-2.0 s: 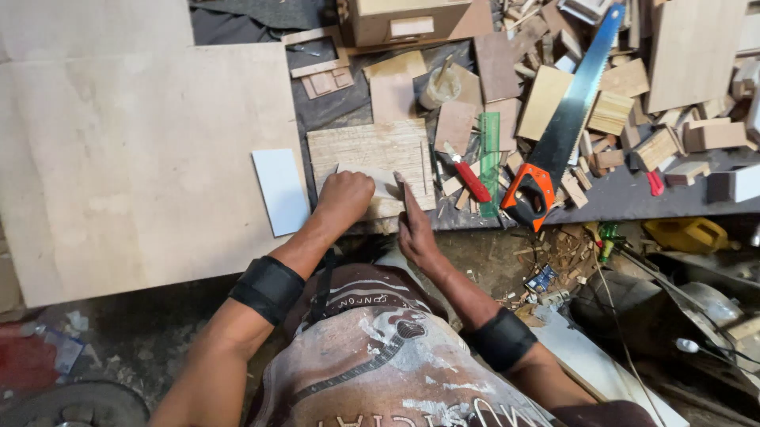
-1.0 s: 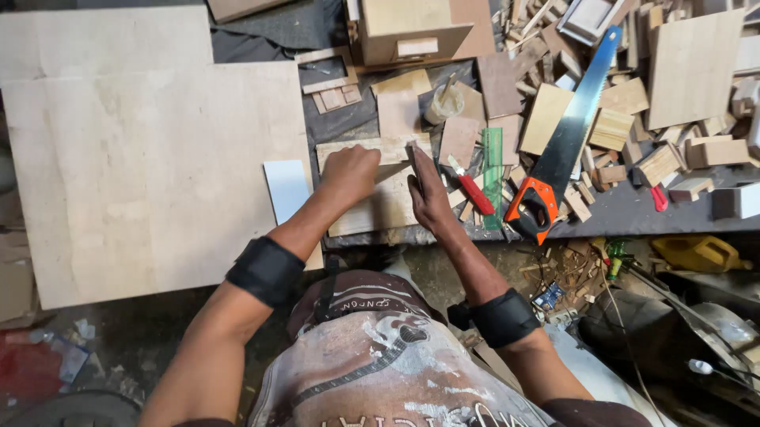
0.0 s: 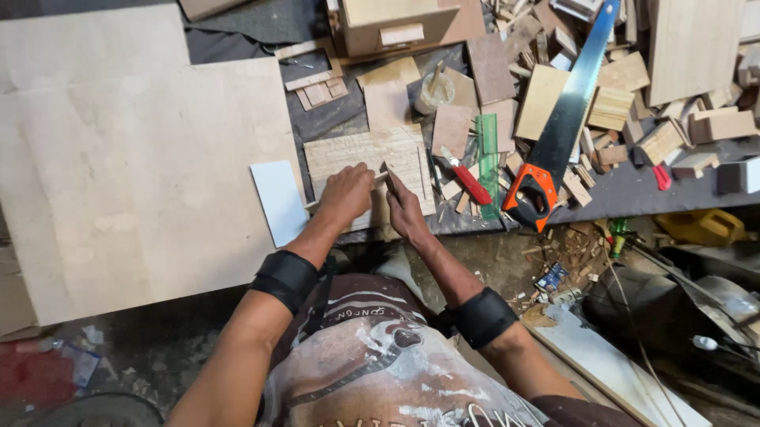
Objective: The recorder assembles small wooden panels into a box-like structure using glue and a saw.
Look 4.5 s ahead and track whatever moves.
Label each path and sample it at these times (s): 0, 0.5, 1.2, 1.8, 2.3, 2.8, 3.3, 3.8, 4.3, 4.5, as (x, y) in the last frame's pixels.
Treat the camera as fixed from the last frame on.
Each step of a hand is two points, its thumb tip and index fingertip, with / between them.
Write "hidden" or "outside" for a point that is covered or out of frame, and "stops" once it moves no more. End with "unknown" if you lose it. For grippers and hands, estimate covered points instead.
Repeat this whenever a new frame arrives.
thin rectangular plywood panel: (375, 180) (369, 193) (354, 189) (376, 185) (372, 191) (370, 162) (445, 107) (510, 18) outside outside
dark sanding block: (388, 179) (381, 173) (358, 174) (424, 191) (421, 169) (449, 163) (456, 156) (464, 149) stops
left hand: (365, 189)/(368, 187) (365, 191)/(367, 187) (351, 187)/(354, 183) (361, 188)/(365, 185) (355, 175)/(356, 170) (323, 149)/(337, 146) (409, 128)/(399, 100) (381, 141)/(371, 122) (365, 180)/(357, 137) (366, 181)/(358, 138)
right hand: (389, 200)/(390, 179) (394, 198)/(380, 166) (380, 200)/(366, 168) (431, 198)/(421, 167) (408, 191)/(411, 156) (472, 165)/(483, 143) (465, 144)/(463, 125) (534, 10)/(529, 16) outside outside

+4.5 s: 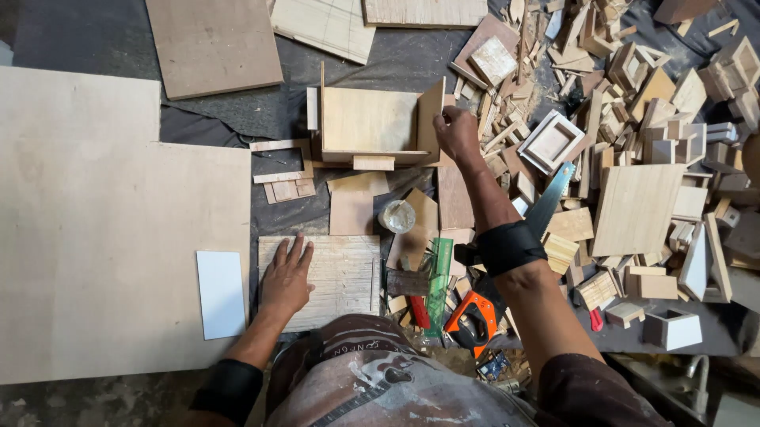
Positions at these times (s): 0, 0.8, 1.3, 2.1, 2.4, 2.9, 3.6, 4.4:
right hand: (437, 113)/(441, 119) (429, 107)/(432, 113) (432, 107)/(434, 120) (446, 112)/(437, 109) (430, 155)/(425, 133) (422, 162)/(420, 141) (440, 131)/(426, 130) (432, 116)/(434, 145)

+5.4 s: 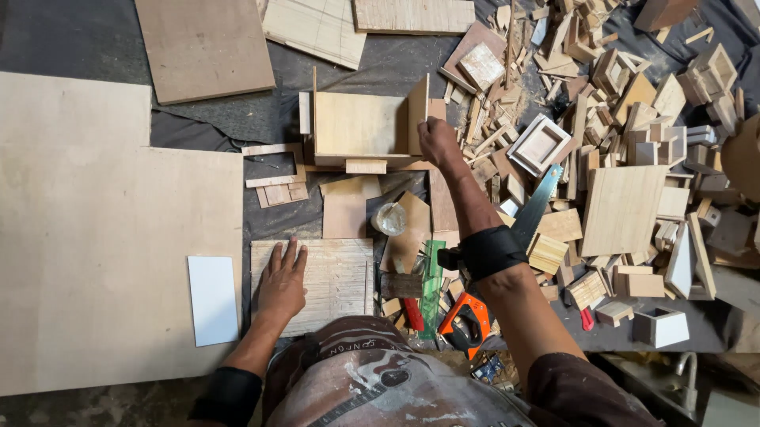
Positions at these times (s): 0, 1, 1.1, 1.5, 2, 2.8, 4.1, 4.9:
thin rectangular plywood panel: (418, 114) (488, 101) (483, 107) (451, 147) (472, 139) (430, 110) stops
left hand: (300, 289)/(304, 247) (313, 249)/(309, 237) (335, 219)/(332, 216) (404, 151)/(407, 142) (387, 157)/(384, 128) (323, 223)/(308, 198) (320, 169)/(312, 152) (317, 168)/(309, 154)
right hand: (421, 118)/(424, 132) (494, 133)/(502, 116) (488, 142)/(494, 127) (496, 165)/(495, 148) (517, 160)/(507, 158) (436, 136)/(442, 141) (431, 129)/(435, 140) (443, 121)/(436, 122)

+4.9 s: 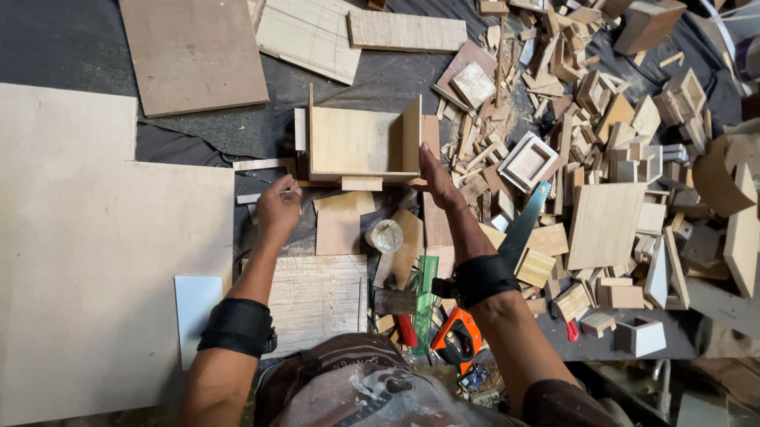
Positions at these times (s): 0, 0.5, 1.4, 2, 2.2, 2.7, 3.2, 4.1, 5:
left hand: (298, 190)/(290, 176) (317, 196)/(312, 181) (318, 200)/(305, 181) (312, 196)/(305, 187) (312, 197)/(308, 187) (312, 195)/(307, 192) (310, 185)/(303, 173) stops
right hand: (426, 146)/(418, 145) (423, 152)/(411, 151) (427, 151)/(410, 153) (413, 143)/(412, 135) (412, 142)/(413, 132) (409, 142)/(414, 133) (415, 150)/(410, 145) (411, 152)/(408, 158) (405, 145)/(411, 159)

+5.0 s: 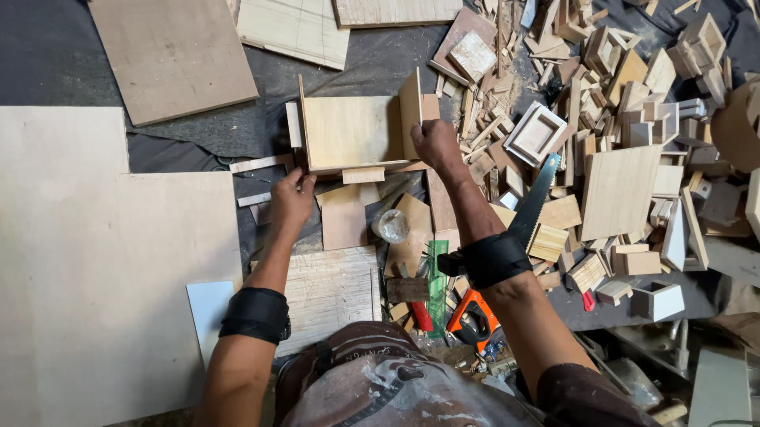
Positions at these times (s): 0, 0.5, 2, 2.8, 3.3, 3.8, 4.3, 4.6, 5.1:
left hand: (313, 174)/(308, 170) (313, 175)/(307, 171) (310, 176)/(305, 172) (308, 176)/(302, 168) (303, 181)/(295, 168) (389, 141)/(408, 118) (408, 143)/(413, 142) (408, 143)/(418, 135) (375, 143)/(388, 137)
right hand: (413, 124)/(421, 138) (412, 133)/(420, 143) (405, 170)/(402, 161) (408, 171)/(404, 162) (404, 168)/(403, 160) (406, 166)/(405, 155) (411, 169)/(405, 151) (410, 168)/(405, 151) (405, 166)/(405, 150)

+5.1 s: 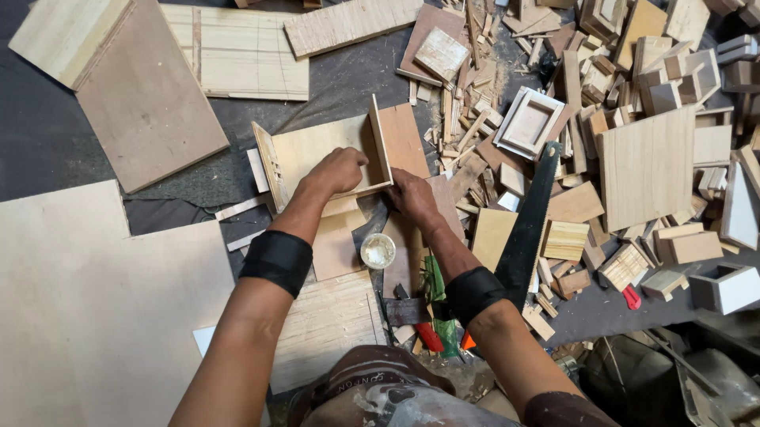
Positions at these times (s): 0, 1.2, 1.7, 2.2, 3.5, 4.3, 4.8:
left hand: (350, 168)/(365, 158) (362, 175)/(371, 176) (385, 191)/(381, 180) (390, 184)/(379, 183) (386, 189)/(378, 177) (269, 203)/(276, 193) (277, 202)/(285, 192)
right hand: (385, 186)/(382, 169) (386, 190)/(383, 166) (386, 183)/(383, 170) (388, 184)/(386, 172) (385, 189)/(382, 169) (388, 157)/(386, 163) (389, 159)/(383, 158)

